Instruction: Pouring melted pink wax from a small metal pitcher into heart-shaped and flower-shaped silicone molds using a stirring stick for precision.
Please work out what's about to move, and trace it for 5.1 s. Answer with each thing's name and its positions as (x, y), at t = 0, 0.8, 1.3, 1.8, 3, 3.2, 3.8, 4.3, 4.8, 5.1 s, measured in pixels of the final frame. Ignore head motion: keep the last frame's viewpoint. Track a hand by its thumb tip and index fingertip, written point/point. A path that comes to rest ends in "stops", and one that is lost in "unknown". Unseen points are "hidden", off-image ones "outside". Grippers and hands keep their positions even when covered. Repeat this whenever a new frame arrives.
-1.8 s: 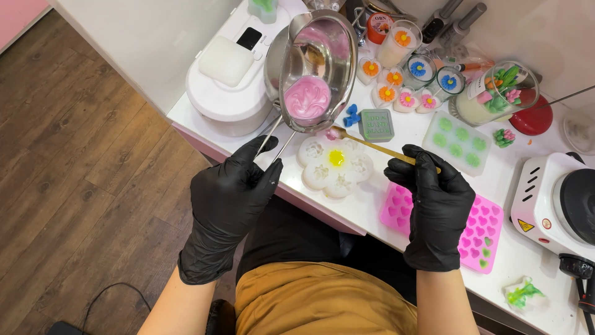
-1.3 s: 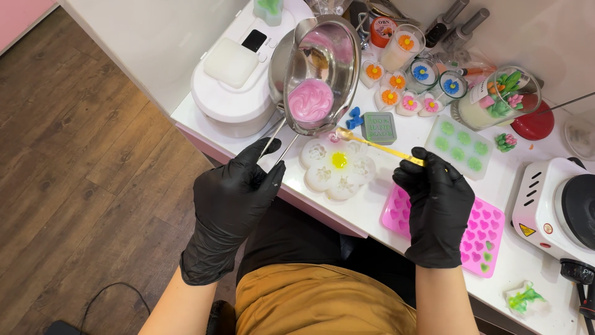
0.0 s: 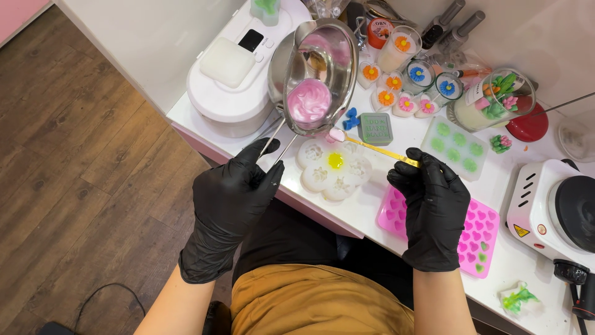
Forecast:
long gold stirring spoon: (379, 151) (383, 152) (387, 136) (356, 125) (386, 155) (384, 155) (385, 154) (375, 123) (371, 126) (384, 141)
right hand: (431, 162)/(417, 153) (425, 163)/(416, 153) (441, 151)/(428, 142) (405, 137)/(390, 127) (431, 167)/(420, 157) (428, 167)/(419, 156) (431, 167)/(420, 158) (417, 135)/(407, 123) (424, 140)/(410, 132) (440, 157)/(426, 146)

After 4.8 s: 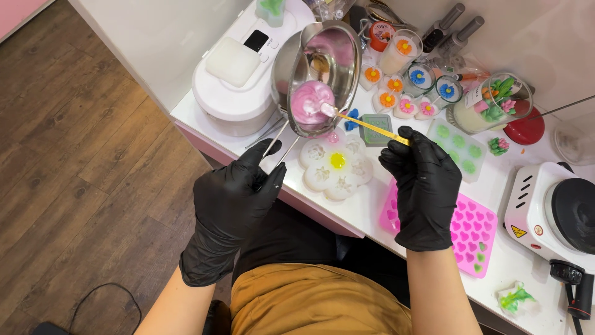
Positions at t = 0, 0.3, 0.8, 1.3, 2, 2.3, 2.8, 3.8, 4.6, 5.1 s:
steel melting pitcher with wire handle: (317, 79) (316, 77) (318, 76) (317, 77) (317, 81) (318, 82) (326, 86) (328, 117) (332, 134) (336, 137)
long gold stirring spoon: (370, 127) (382, 141) (381, 154) (380, 154) (397, 157) (404, 171) (394, 199) (388, 198) (403, 183) (394, 181)
left hand: (280, 168)/(274, 140) (279, 165)/(272, 137) (282, 166)/(276, 141) (281, 167)/(275, 140) (280, 171)/(275, 144) (280, 171)/(276, 143) (281, 175)/(275, 145) (275, 209)/(268, 176) (275, 213)/(274, 184) (280, 215)/(278, 187)
right hand: (421, 141)/(408, 133) (438, 157)/(423, 146) (427, 167)/(415, 159) (426, 166)/(414, 157) (445, 174)/(433, 164) (457, 189)/(445, 180) (448, 213)/(434, 203) (428, 222)/(426, 205) (456, 206)/(444, 194) (443, 201)/(429, 189)

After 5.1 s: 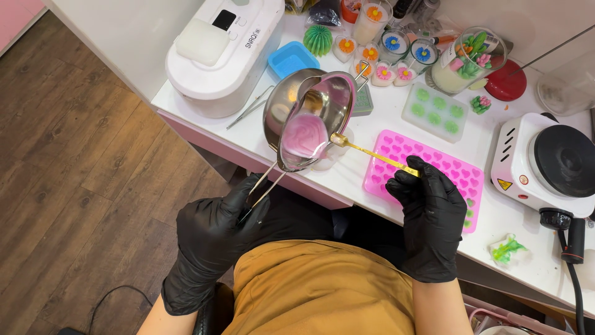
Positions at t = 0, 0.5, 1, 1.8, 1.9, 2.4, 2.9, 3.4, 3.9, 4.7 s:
steel melting pitcher with wire handle: (310, 119) (310, 117) (310, 117) (315, 116) (316, 116) (314, 115) (303, 112) (299, 108) (283, 96) (285, 96)
long gold stirring spoon: (379, 157) (378, 156) (377, 156) (380, 157) (380, 156) (379, 155) (364, 135) (347, 139) (367, 155) (372, 164)
left hand: (264, 202)/(257, 175) (262, 198)/(256, 171) (263, 198)/(256, 170) (266, 196)/(262, 170) (267, 197)/(262, 169) (265, 197)/(259, 169) (258, 199)/(250, 168) (258, 198)/(247, 167) (247, 190)/(234, 161) (249, 191)/(237, 163)
right hand: (429, 171)/(416, 160) (428, 169)/(414, 159) (426, 169)/(413, 159) (428, 170)/(415, 159) (429, 170)/(416, 159) (427, 169)/(415, 157) (407, 147)/(399, 136) (396, 146)/(383, 138) (422, 163)/(408, 154) (422, 174)/(412, 164)

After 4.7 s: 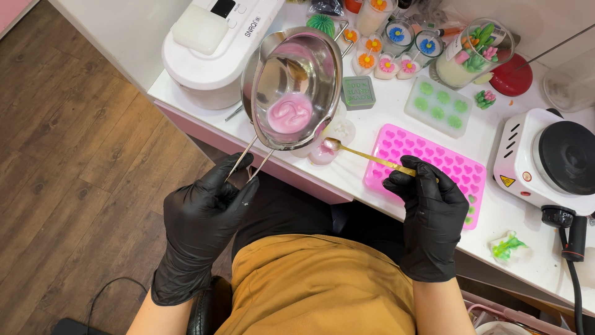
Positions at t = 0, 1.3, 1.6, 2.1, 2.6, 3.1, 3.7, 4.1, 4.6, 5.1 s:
long gold stirring spoon: (376, 160) (343, 131) (341, 134) (369, 150) (374, 157) (375, 161) (368, 134) (342, 135) (363, 145) (373, 161)
right hand: (426, 171)/(416, 162) (381, 137)/(371, 129) (390, 143)/(377, 135) (424, 161)/(409, 153) (424, 164)/(411, 154) (423, 168)/(412, 158) (427, 148)/(412, 138) (385, 141)/(374, 132) (419, 154)/(402, 146) (421, 170)/(409, 161)

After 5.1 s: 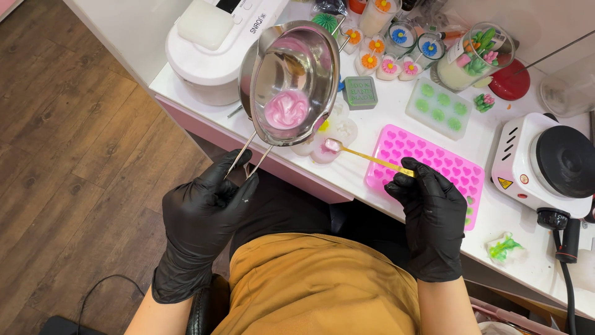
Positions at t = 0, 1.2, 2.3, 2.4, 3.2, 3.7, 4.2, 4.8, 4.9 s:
steel melting pitcher with wire handle: (290, 84) (292, 85) (438, 82) (444, 94) (462, 115) (452, 108) (452, 113) (453, 120) (454, 121)
long gold stirring spoon: (376, 160) (380, 165) (494, 131) (501, 140) (460, 180) (486, 208) (487, 215) (490, 219) (489, 223)
left hand: (254, 180)/(240, 150) (254, 183)/(240, 151) (357, 173)/(358, 129) (366, 180)/(373, 139) (386, 180)/(402, 145) (380, 174)/(397, 139) stops
right hand: (423, 170)/(411, 161) (424, 178)/(415, 165) (565, 158)/(549, 149) (567, 165)/(547, 155) (517, 200)/(499, 193) (541, 233)/(524, 223) (534, 239)/(517, 230) (538, 246)/(519, 235) (536, 249)/(519, 238)

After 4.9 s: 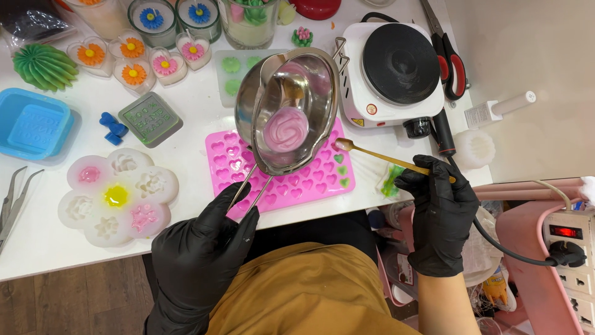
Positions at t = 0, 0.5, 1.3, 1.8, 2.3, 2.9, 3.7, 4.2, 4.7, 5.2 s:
steel melting pitcher with wire handle: (287, 111) (293, 117) (304, 131) (289, 123) (289, 124) (293, 128) (292, 127) (288, 124) (288, 123) (294, 126)
long gold stirring spoon: (393, 161) (400, 169) (356, 162) (392, 170) (391, 174) (387, 165) (371, 162) (388, 170) (391, 172) (396, 168)
left hand: (249, 216)/(238, 182) (252, 219)/(241, 186) (255, 228)/(247, 196) (247, 221)/(236, 191) (245, 223)/(236, 191) (249, 223)/(241, 192) (248, 223)/(240, 191) (244, 222)/(235, 191) (244, 221)/(236, 189) (248, 221)/(240, 190)
right hand: (439, 169)/(423, 161) (450, 180)/(436, 171) (406, 171)/(391, 162) (438, 181)/(424, 173) (436, 187)/(426, 177) (440, 177)/(426, 169) (422, 173)/(409, 164) (429, 182)/(422, 174) (436, 185)/(426, 174) (442, 177)/(427, 171)

